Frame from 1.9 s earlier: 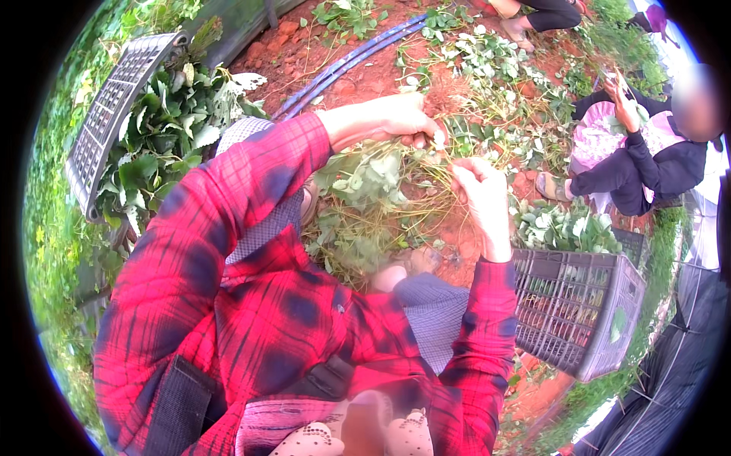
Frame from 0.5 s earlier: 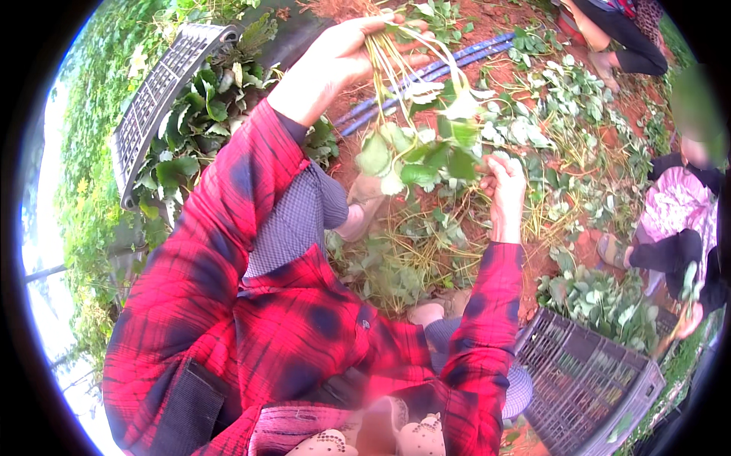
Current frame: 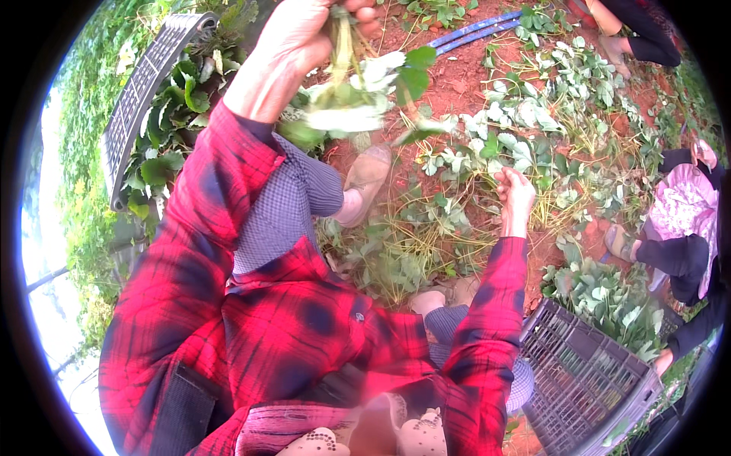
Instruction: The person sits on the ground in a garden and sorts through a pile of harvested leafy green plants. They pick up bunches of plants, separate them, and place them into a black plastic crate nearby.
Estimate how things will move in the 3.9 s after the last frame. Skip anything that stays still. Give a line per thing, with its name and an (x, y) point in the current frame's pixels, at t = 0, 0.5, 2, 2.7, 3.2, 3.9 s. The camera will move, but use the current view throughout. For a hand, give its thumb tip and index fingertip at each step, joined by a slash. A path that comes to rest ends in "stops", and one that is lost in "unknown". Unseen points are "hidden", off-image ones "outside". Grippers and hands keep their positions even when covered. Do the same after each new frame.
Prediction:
bunch of leafy seedlings with roots: (348, 63) (335, 69) (416, 103) (442, 111) (432, 88) (477, 143)
single leafy seedling: hidden hidden hidden (442, 216) (421, 228) (484, 224)
left hand: outside (371, 3)/outside (492, 35)/(491, 41) (519, 68)/(517, 65) (513, 58)/(516, 57) (543, 157)/(557, 122)
right hand: (507, 170)/(504, 167) (413, 140)/(422, 139) (386, 251)/(387, 243) (477, 193)/(476, 193) (470, 237)/(467, 231) (532, 264)/(536, 255)

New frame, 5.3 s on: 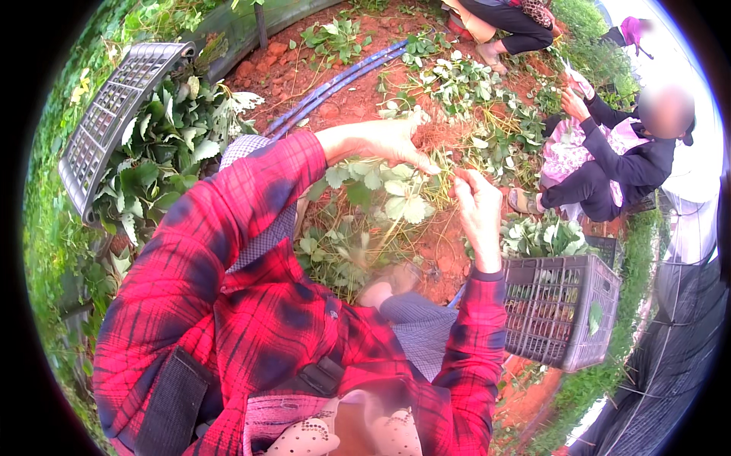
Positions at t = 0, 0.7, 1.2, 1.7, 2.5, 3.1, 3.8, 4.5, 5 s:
bunch of leafy seedlings with roots: (394, 165) (388, 138) (384, 140) (380, 139) (377, 167) (355, 109) (375, 119) (388, 121) (387, 116)
left hand: (435, 172)/(431, 156) (424, 117)/(407, 111) (434, 116)/(423, 116) (422, 110)/(412, 117) (423, 150)/(421, 147) (397, 65)/(397, 76) (415, 88)/(409, 99) (423, 100)/(414, 110) (440, 93)/(435, 101)
right hand: (459, 180)/(455, 175) (452, 192)/(458, 184) (426, 189)/(419, 186) (413, 209)/(408, 202) (388, 165)/(385, 168) (348, 211)/(352, 206) (331, 241)/(330, 238) (446, 213)/(449, 210) (362, 332)/(363, 331)

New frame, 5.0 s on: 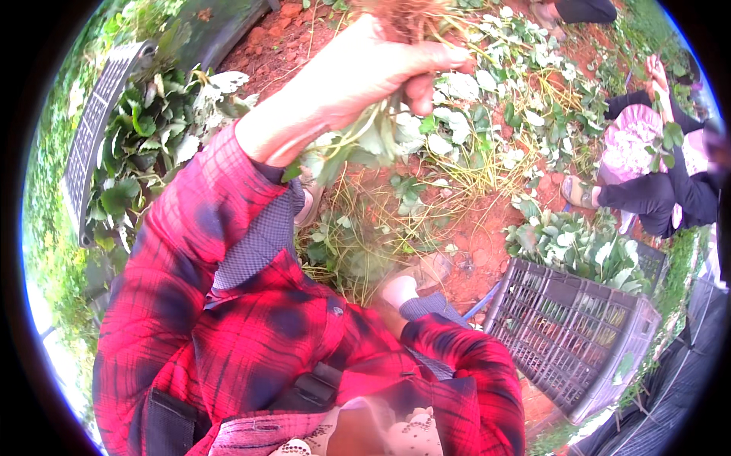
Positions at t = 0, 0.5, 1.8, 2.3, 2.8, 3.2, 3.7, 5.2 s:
bunch of leafy seedlings with roots: (383, 97) (282, 69) (406, 119) (423, 147) (414, 129) (419, 129) (424, 119) (316, 60)
left hand: (472, 57)/(465, 69) outside/(342, 7) (457, 109)/(453, 110) (459, 164)/(445, 158) (465, 72)/(476, 89) (484, 95)/(489, 101) (462, 112)/(467, 95) (356, 48)/(344, 79)
right hand: (380, 320)/(382, 318) (390, 306)/(393, 302) (493, 174)/(487, 168) (508, 189)/(500, 191) (529, 193)/(535, 182) (477, 149)/(479, 140) (434, 162)/(428, 159) (379, 96)/(379, 94)

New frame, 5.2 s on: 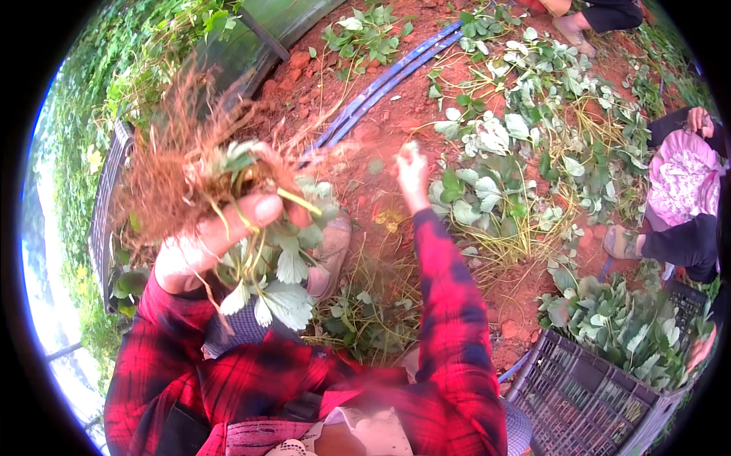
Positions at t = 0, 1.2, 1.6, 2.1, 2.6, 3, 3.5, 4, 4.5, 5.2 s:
bunch of leafy seedlings with roots: (240, 217) (301, 224) (293, 231) (260, 228) (265, 230) (272, 231) (267, 247) (291, 227) (342, 191) (386, 263)
leafy plant clump with yellow stems: (491, 217) (496, 222) (544, 223) (384, 226) (384, 226) (384, 226) (413, 199) (419, 266) (333, 414) outside
left hand: (273, 200)/(293, 215) (344, 175)/(326, 206) (329, 179)/(350, 164) (284, 180)/(305, 166) (310, 198)/(312, 188) (322, 207)/(317, 199) (333, 239)/(329, 225) (352, 204)/(357, 168) (391, 178)/(399, 126) (431, 253)/(439, 221)
right hand: (398, 157)/(400, 155) (521, 260)/(529, 255) (615, 208)/(624, 202) (434, 260)/(431, 252) (455, 237)/(458, 234) (472, 227)/(476, 222) (440, 218)/(434, 220) (520, 225)/(520, 227) (511, 255)/(522, 254) (490, 271)/(472, 258)

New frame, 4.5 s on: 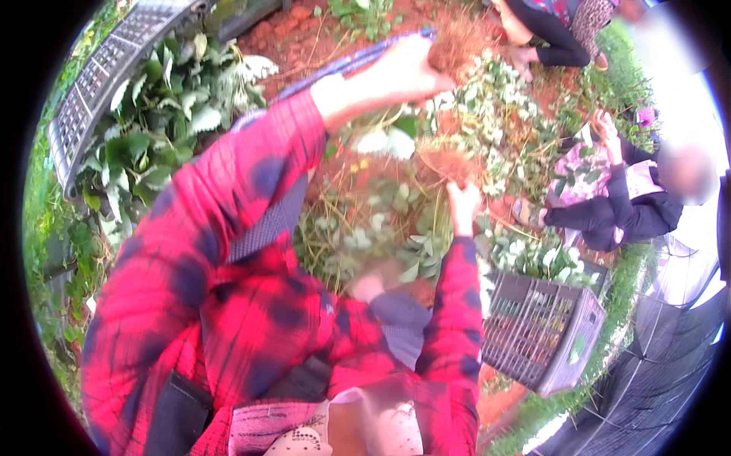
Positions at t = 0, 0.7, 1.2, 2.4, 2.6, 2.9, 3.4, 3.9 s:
bunch of leafy seedlings with roots: (411, 97) (382, 169) (350, 160) (353, 147) (364, 157) (369, 173) (355, 94) (342, 8)
leafy plant clump with yellow stems: (434, 205) (442, 254) (411, 240) (395, 221) (424, 242) (437, 260) (384, 168) (364, 74)
left hand: (455, 95)/(454, 78) (419, 162)/(424, 145) (378, 143)/(371, 143) (395, 120)/(389, 131) (407, 141)/(395, 149) (411, 159)/(403, 164) (391, 69)/(384, 69) outside
right hand: (454, 188)/(459, 190) (443, 192)/(426, 186) (413, 189)/(407, 187) (451, 185)/(454, 182) (424, 175)/(436, 177) (437, 182)/(445, 176) (468, 222)/(472, 223) (482, 264)/(485, 267)

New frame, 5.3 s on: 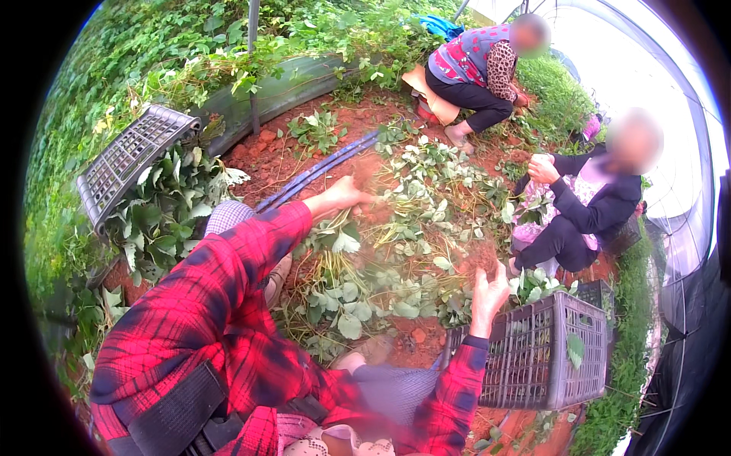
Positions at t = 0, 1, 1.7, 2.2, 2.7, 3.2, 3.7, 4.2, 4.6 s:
bunch of leafy seedlings with roots: (348, 217) (369, 240) (382, 270) (388, 265) (383, 263) (386, 249) (384, 248) (377, 246) (373, 248)
leafy plant clump with yellow stems: (348, 268) (367, 275) (372, 292) (381, 291) (378, 292) (378, 283) (377, 284) (373, 281) (369, 282)
left hand: (372, 200)/(370, 198) (404, 225)/(414, 199) (421, 253)/(428, 242) (422, 252)/(431, 238) (420, 252)/(423, 245) (420, 224)/(424, 213) (424, 235)/(430, 218) (413, 235)/(422, 212) (409, 237)/(422, 210)
right hand: (480, 269)/(491, 257) (446, 256)/(457, 250) (440, 251)/(444, 251) (447, 254)/(453, 252) (434, 261)/(436, 252) (464, 276)/(465, 283) (436, 248)/(438, 238) (430, 245)/(437, 227) (426, 255)/(422, 250)

